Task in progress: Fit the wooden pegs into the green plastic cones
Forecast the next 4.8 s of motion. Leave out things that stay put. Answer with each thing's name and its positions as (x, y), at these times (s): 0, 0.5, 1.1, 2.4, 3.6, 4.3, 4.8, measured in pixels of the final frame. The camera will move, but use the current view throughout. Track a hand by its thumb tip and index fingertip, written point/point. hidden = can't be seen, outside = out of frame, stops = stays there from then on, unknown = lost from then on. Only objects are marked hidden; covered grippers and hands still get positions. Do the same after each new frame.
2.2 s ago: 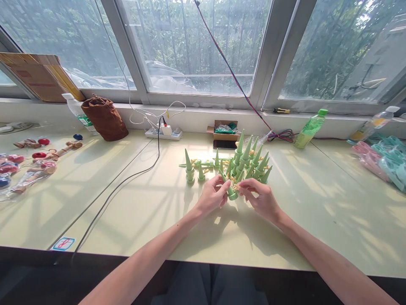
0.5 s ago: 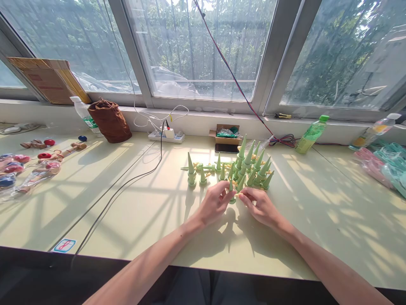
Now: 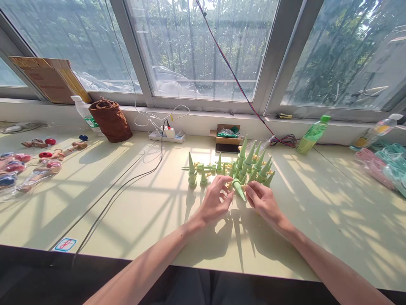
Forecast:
small wooden peg: (244, 188) (242, 193) hidden (242, 189) hidden (240, 198) (241, 195)
left hand: (235, 191)/(236, 183) (238, 192)/(237, 186) (235, 188)/(232, 184) (233, 184)/(231, 200) (231, 183)/(234, 201) (240, 200)/(235, 200) (236, 189)/(234, 190)
right hand: (246, 187)/(248, 196) (244, 191)/(247, 199) (248, 187)/(250, 197) (245, 192)/(243, 194) (247, 191)/(247, 199) (243, 192)/(252, 204) (246, 187)/(249, 198)

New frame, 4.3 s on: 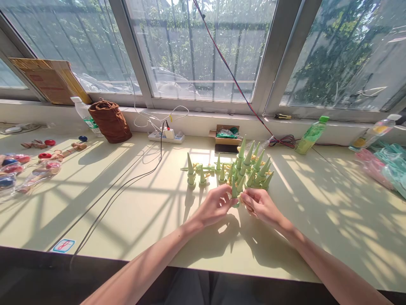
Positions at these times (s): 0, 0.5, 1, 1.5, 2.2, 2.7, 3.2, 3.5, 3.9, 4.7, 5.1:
green plastic cone: (235, 195) (238, 188) (237, 198) (236, 194) (235, 200) (235, 198) (230, 193) (221, 187) (220, 188) (226, 189) (229, 189)
small wooden peg: hidden hidden hidden hidden hidden hidden hidden hidden (228, 189) (236, 186) (237, 185)
left hand: (239, 200)/(234, 201) (235, 189)/(233, 191) (236, 193)/(232, 200) (237, 195)/(236, 195) (237, 193)/(231, 202) (239, 193)/(232, 201) (232, 189)/(231, 183) (222, 182)/(221, 177) (221, 185)/(221, 181) (228, 186)/(226, 181) (231, 186)/(228, 180)
right hand: (242, 193)/(251, 205) (245, 188)/(248, 199) (242, 193)/(247, 203) (243, 190)/(250, 203) (240, 194)/(247, 204) (240, 192)/(250, 204) (240, 191)/(244, 203) (236, 197)/(229, 190) (234, 193)/(231, 197) (243, 191)/(240, 193) (245, 188)/(242, 189)

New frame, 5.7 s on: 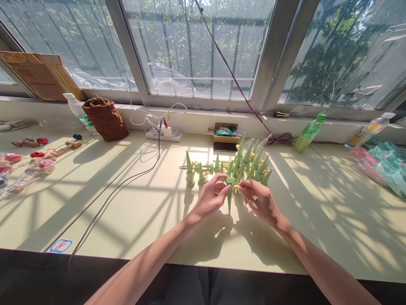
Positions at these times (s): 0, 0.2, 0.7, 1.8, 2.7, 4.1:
right hand: (242, 189)/(240, 190) (243, 188)/(243, 195) (241, 189)/(245, 196) (241, 188)/(245, 197) (242, 186)/(246, 198) (240, 188)/(247, 202)

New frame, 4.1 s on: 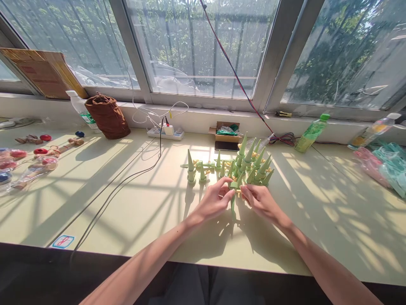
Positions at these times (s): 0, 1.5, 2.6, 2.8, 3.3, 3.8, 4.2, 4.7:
green plastic cone: (233, 194) (235, 191) (225, 185) (215, 180) (211, 173) stops
small wooden peg: (239, 191) (241, 194) (231, 183) hidden hidden hidden hidden hidden
left hand: (236, 191)/(236, 185) (238, 199)/(238, 188) (228, 185)/(227, 190) (221, 180)/(216, 189) (215, 179)/(215, 176) (233, 195)/(229, 202) (234, 199)/(231, 208) (236, 199)/(233, 206)
right hand: (241, 187)/(248, 201) (239, 188)/(253, 200) (242, 183)/(252, 200) (239, 188)/(252, 201) (232, 208)/(244, 213) (259, 192)/(264, 197) (265, 177)/(267, 181) (269, 182)/(271, 185)

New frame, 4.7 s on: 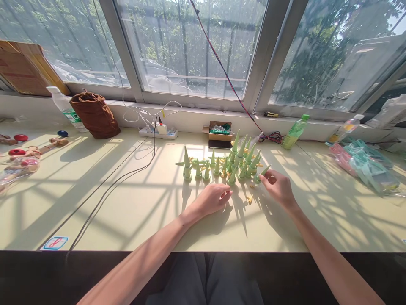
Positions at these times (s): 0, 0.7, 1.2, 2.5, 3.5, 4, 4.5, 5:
green plastic cone: (261, 175) (237, 183) (226, 177) (226, 179) (229, 182) (230, 184) stops
small wooden peg: (250, 200) (250, 200) (245, 198) (236, 181) (233, 184) (233, 186) (235, 185) (237, 187)
left hand: (230, 192)/(227, 200) (239, 194)/(238, 190) (227, 178)/(234, 182) (230, 180)/(226, 183) (233, 183)/(231, 187) (233, 182)/(230, 189) (232, 183)/(228, 186) (234, 187)/(230, 188)
right hand: (259, 176)/(261, 179) (239, 183)/(240, 187) (244, 201)/(245, 200) (243, 185)/(237, 181) (239, 189)/(233, 185) (239, 187)/(233, 185) (240, 186)/(235, 187) (239, 186)/(242, 198)

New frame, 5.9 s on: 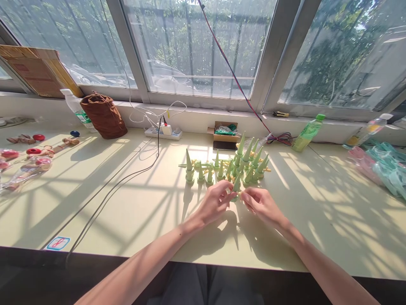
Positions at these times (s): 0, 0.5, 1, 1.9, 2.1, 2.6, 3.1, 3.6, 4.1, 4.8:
green plastic cone: (236, 190) (240, 192) (237, 196) (237, 198) (236, 193) (239, 186) (237, 199) (239, 189) (238, 197) (240, 196)
small wooden peg: (240, 196) (246, 187) (242, 193) (243, 194) (241, 197) (242, 195) (242, 194) (243, 194) (243, 194) (246, 199)
left hand: (237, 193)/(236, 194) (234, 184)/(233, 191) (239, 192)/(234, 198) (238, 192)/(232, 202) (240, 197)/(235, 201) (237, 192)/(235, 188) (239, 192)/(234, 201) (239, 197)/(241, 192) (237, 189)/(233, 203) (236, 201)/(243, 199)
right hand: (242, 193)/(247, 206) (248, 189)/(247, 193) (245, 192)/(247, 202) (245, 195)/(247, 203) (243, 194)/(249, 206) (246, 188)/(249, 200) (244, 195)/(249, 204) (245, 190)/(253, 204) (245, 196)/(245, 203) (242, 194)/(250, 206)

